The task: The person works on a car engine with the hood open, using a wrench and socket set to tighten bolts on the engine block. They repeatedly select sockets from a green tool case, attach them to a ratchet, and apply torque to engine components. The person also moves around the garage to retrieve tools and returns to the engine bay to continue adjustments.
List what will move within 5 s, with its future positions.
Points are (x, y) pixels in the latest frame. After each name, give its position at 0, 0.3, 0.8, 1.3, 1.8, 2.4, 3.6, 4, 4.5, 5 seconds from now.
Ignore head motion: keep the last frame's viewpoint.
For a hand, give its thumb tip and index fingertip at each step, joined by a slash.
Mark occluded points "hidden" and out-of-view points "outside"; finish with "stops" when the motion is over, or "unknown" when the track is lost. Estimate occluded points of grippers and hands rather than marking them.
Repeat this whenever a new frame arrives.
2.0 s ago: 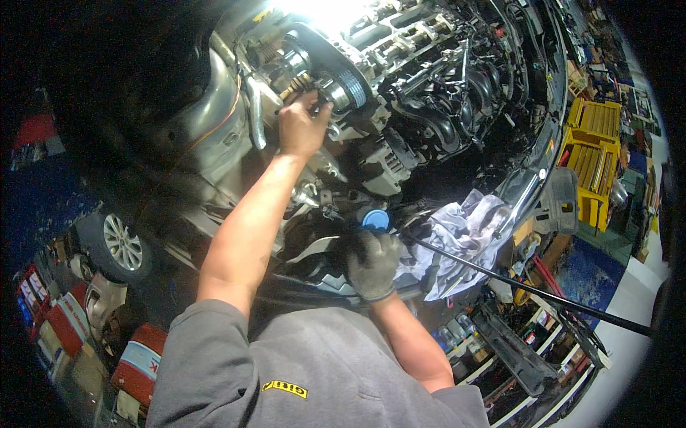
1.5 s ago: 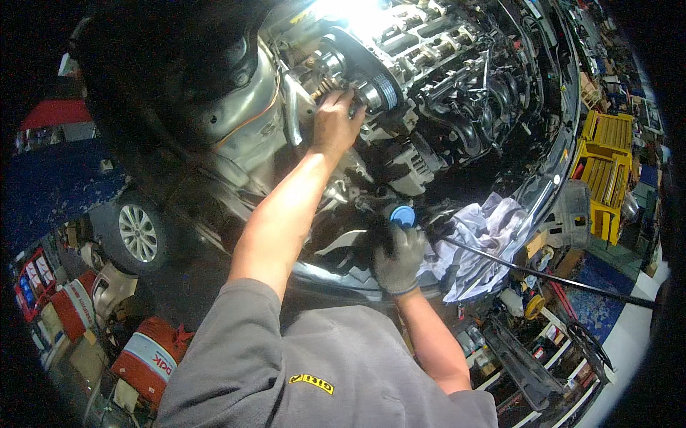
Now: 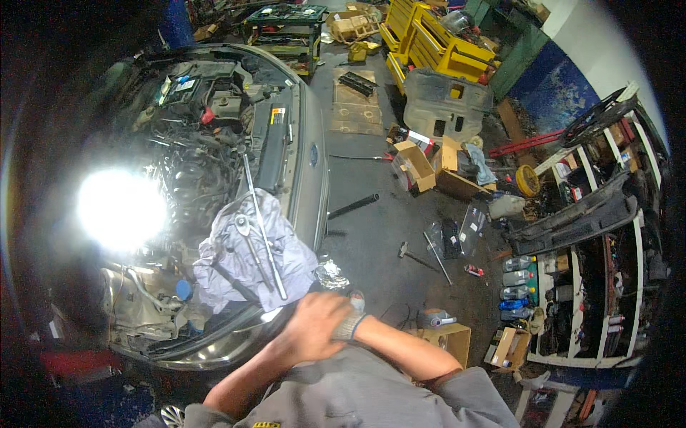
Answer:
left hand: (341, 342)/(347, 308) (426, 303)/(439, 277) (402, 197)/(398, 189) (379, 142)/(372, 139) (371, 127)/(363, 127) (347, 82)/(339, 83) (274, 18)/(270, 20) (269, 19)/(262, 19) (267, 21)/(257, 18) (268, 15)/(271, 9)
right hand: (308, 319)/(307, 310) (383, 282)/(380, 279) (430, 222)/(427, 225) (407, 156)/(407, 159) (388, 129)/(381, 130) (380, 92)/(380, 96) (314, 25)/(315, 30) (336, 44)/(338, 48) (312, 42)/(314, 48) (315, 43)/(315, 46)

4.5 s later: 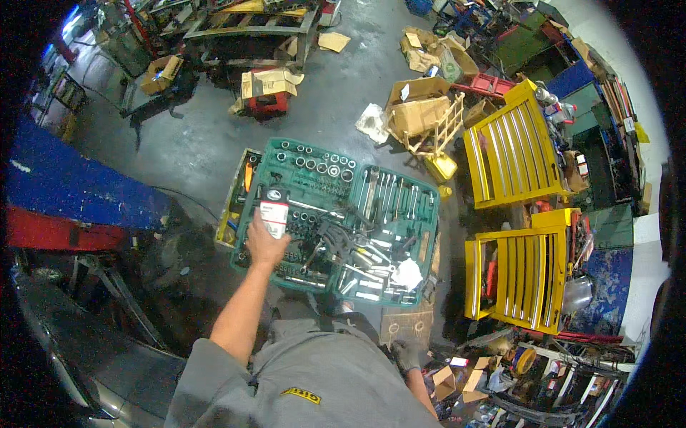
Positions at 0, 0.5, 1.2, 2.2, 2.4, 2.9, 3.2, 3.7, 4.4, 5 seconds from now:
small white, red and black carton: (273, 214) (298, 169) (306, 179) stops
left hand: (285, 236)/(255, 209) (282, 193)/(287, 156) (281, 213)/(281, 209) (262, 231)/(261, 225) (271, 233)/(271, 225) (265, 224)/(266, 218) (266, 230)/(269, 224) (267, 232)/(270, 226) (259, 228)/(263, 226) (254, 227)/(258, 227)
right hand: (392, 343)/(391, 342) (396, 341)/(395, 344) (395, 339)/(396, 337) (378, 309)/(382, 305) (371, 296)/(375, 292) (373, 306)/(380, 302) stops

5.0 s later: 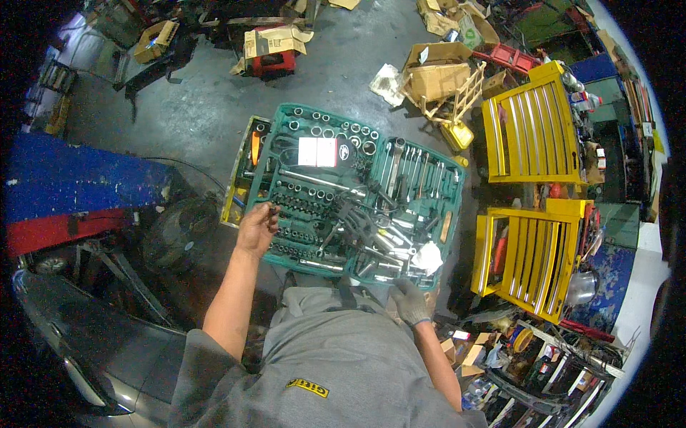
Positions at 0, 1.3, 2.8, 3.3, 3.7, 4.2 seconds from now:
small metal tool bit: (271, 209) hidden hidden hidden (307, 214) (340, 237)
left hand: (264, 205)/(268, 205) (283, 207)/(281, 204) (289, 212)/(286, 204) (295, 202)/(289, 201) (304, 220)/(305, 211) (334, 242)/(337, 235)
right hand: (391, 289)/(395, 282) (388, 295)/(393, 290) (362, 235)/(387, 208) (381, 257)/(401, 238) (367, 260)/(376, 242) (348, 244)/(347, 238)

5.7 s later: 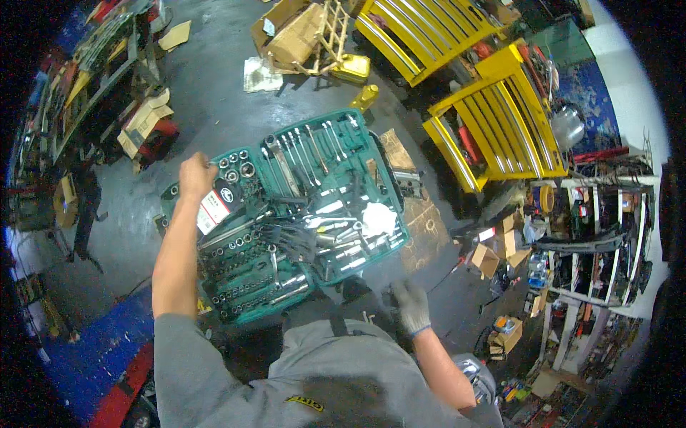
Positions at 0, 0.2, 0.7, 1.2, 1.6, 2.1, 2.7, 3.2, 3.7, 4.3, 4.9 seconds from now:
small metal tool bit: hidden hidden (436, 287) (498, 310) (520, 317) (535, 332) (534, 360) (525, 372) (521, 375) (516, 379) (504, 406)
short chrome socket: (213, 164) (211, 180) (424, 287) (495, 306) (518, 313) (532, 327) (534, 356) (527, 370) (522, 374) (517, 377) (511, 395)
left hand: (211, 167)/(205, 163) (209, 179)/(203, 182) (421, 294)/(420, 288) (495, 308)/(496, 301) (517, 313)/(520, 310) (534, 325)/(533, 324) (535, 355)/(535, 355) (527, 370)/(527, 371) (523, 371)/(520, 377) (517, 380)/(514, 381) (511, 397)/(508, 397)
right hand: (394, 284)/(392, 288) (390, 274)/(385, 278) (443, 288)/(434, 283) (502, 316)/(501, 310) (523, 322)/(522, 319) (539, 339)/(538, 336) (535, 362)/(535, 362) (524, 371)/(522, 372) (519, 375)/(517, 373) (473, 407)/(470, 409) (472, 418)/(471, 416)

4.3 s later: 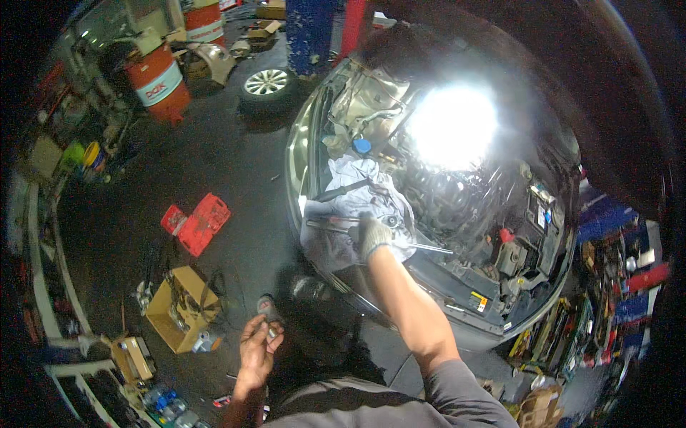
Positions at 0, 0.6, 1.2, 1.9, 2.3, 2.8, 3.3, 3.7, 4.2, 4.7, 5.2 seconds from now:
chrome ratchet wrench: (362, 220) (390, 242) (283, 152) (335, 108) (351, 109) (367, 128) (386, 140) stops
small metal tool bit: (265, 325) (262, 226) (269, 132) (342, 100) (363, 109) (383, 118) (398, 138) stops
short chrome socket: (270, 333) (208, 246) (269, 138) (335, 102) (352, 98) (377, 116) (393, 135) stops
left hand: (264, 325)/(264, 317) (203, 237)/(205, 233) (268, 125)/(273, 124) (338, 101)/(343, 103) (359, 100)/(362, 105) (384, 120)/(389, 127) (395, 142)/(397, 147) (393, 145)/(395, 149) (402, 143)/(401, 149) (399, 140)/(401, 144) (384, 134)/(396, 142)
right hand: (359, 232)/(363, 227) (402, 220)/(400, 225) (262, 159)/(278, 159) (316, 102)/(329, 109) (343, 96)/(347, 100) (367, 121)/(366, 126) (383, 132)/(382, 137) (385, 127)/(382, 133) (389, 114)/(388, 120) (375, 146)/(377, 151) (370, 153)/(373, 156)

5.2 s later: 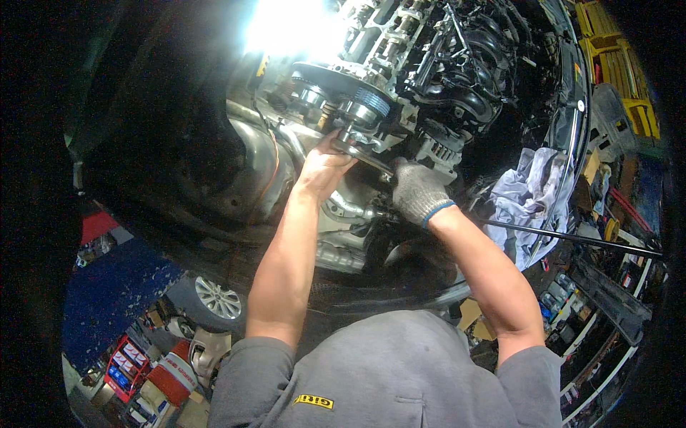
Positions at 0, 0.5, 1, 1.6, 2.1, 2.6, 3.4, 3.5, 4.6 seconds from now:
chrome ratchet wrench: (376, 163) (358, 154) (382, 167) (378, 162) (362, 156) (382, 165) (380, 167) (380, 166) (426, 326)
left hand: (350, 159)/(347, 131) (334, 131)/(347, 137) (344, 134)/(348, 132) (339, 133)/(352, 133) (333, 132)/(350, 132) (346, 134)/(354, 132) (344, 128)/(350, 122) (344, 129)/(350, 124) (432, 302)/(430, 295)
right hand: (401, 184)/(400, 177) (348, 168)/(350, 166) (403, 181)/(404, 177) (386, 176)/(389, 171) (372, 173)/(373, 170) (407, 187)/(405, 175) (396, 179)/(398, 177) (395, 180)/(396, 179) (417, 333)/(421, 314)

